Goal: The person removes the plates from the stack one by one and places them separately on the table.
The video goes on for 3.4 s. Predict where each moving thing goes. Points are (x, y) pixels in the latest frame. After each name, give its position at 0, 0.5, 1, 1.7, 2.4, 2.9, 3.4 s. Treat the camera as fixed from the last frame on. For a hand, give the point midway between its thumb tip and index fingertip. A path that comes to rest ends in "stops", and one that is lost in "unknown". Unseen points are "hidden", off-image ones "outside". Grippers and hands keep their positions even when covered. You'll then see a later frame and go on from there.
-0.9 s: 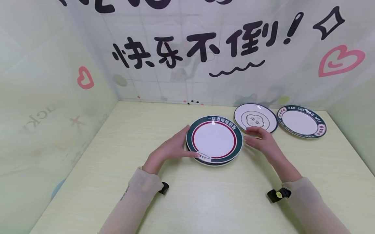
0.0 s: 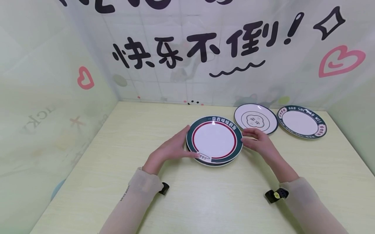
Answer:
large green-rimmed plate with red ring: (214, 140) (215, 140) (215, 140) (224, 136) (236, 136) (244, 137) (249, 139)
right hand: (236, 134) (236, 135) (234, 136) (244, 134) (258, 135) (265, 136) (271, 138)

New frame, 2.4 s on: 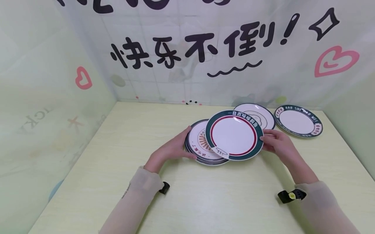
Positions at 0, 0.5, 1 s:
large green-rimmed plate with red ring: (234, 135) (242, 137) (247, 138)
right hand: (255, 134) (263, 135) (269, 137)

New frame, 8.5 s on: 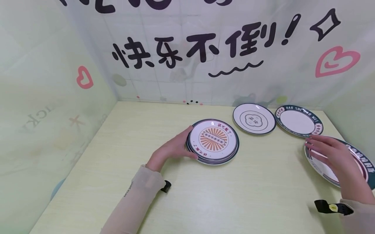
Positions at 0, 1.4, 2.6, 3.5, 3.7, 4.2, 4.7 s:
right hand: (303, 138) (253, 132) (236, 135) (231, 136) stops

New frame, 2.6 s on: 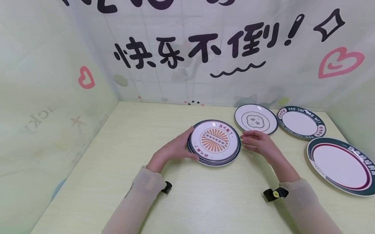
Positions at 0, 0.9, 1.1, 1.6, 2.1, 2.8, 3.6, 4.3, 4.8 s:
white plate with orange sunburst: (214, 140) (215, 140) (215, 140) (215, 140) (216, 140) (222, 140) (240, 139) (263, 144) (271, 149)
right hand: (237, 136) (232, 137) (232, 137) (230, 138) (232, 138) (238, 134) (257, 132) (279, 139) (287, 144)

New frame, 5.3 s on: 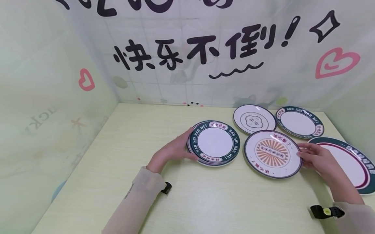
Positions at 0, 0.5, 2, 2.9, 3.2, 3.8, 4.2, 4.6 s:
right hand: (290, 148) (288, 150) (287, 142) (259, 129) (244, 129) (227, 137) (226, 142) (226, 143)

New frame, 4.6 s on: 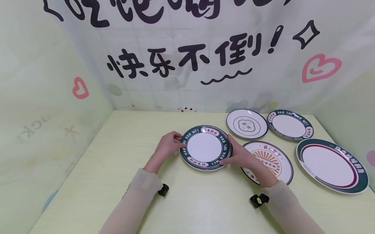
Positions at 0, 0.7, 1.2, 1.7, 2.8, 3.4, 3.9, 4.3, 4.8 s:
small plate with green lettered rim: (205, 146) (202, 145) (200, 145) (195, 139) (172, 121) (166, 122) (167, 124) (167, 125) (171, 124)
left hand: (179, 141) (176, 139) (174, 139) (169, 135) (149, 129) stops

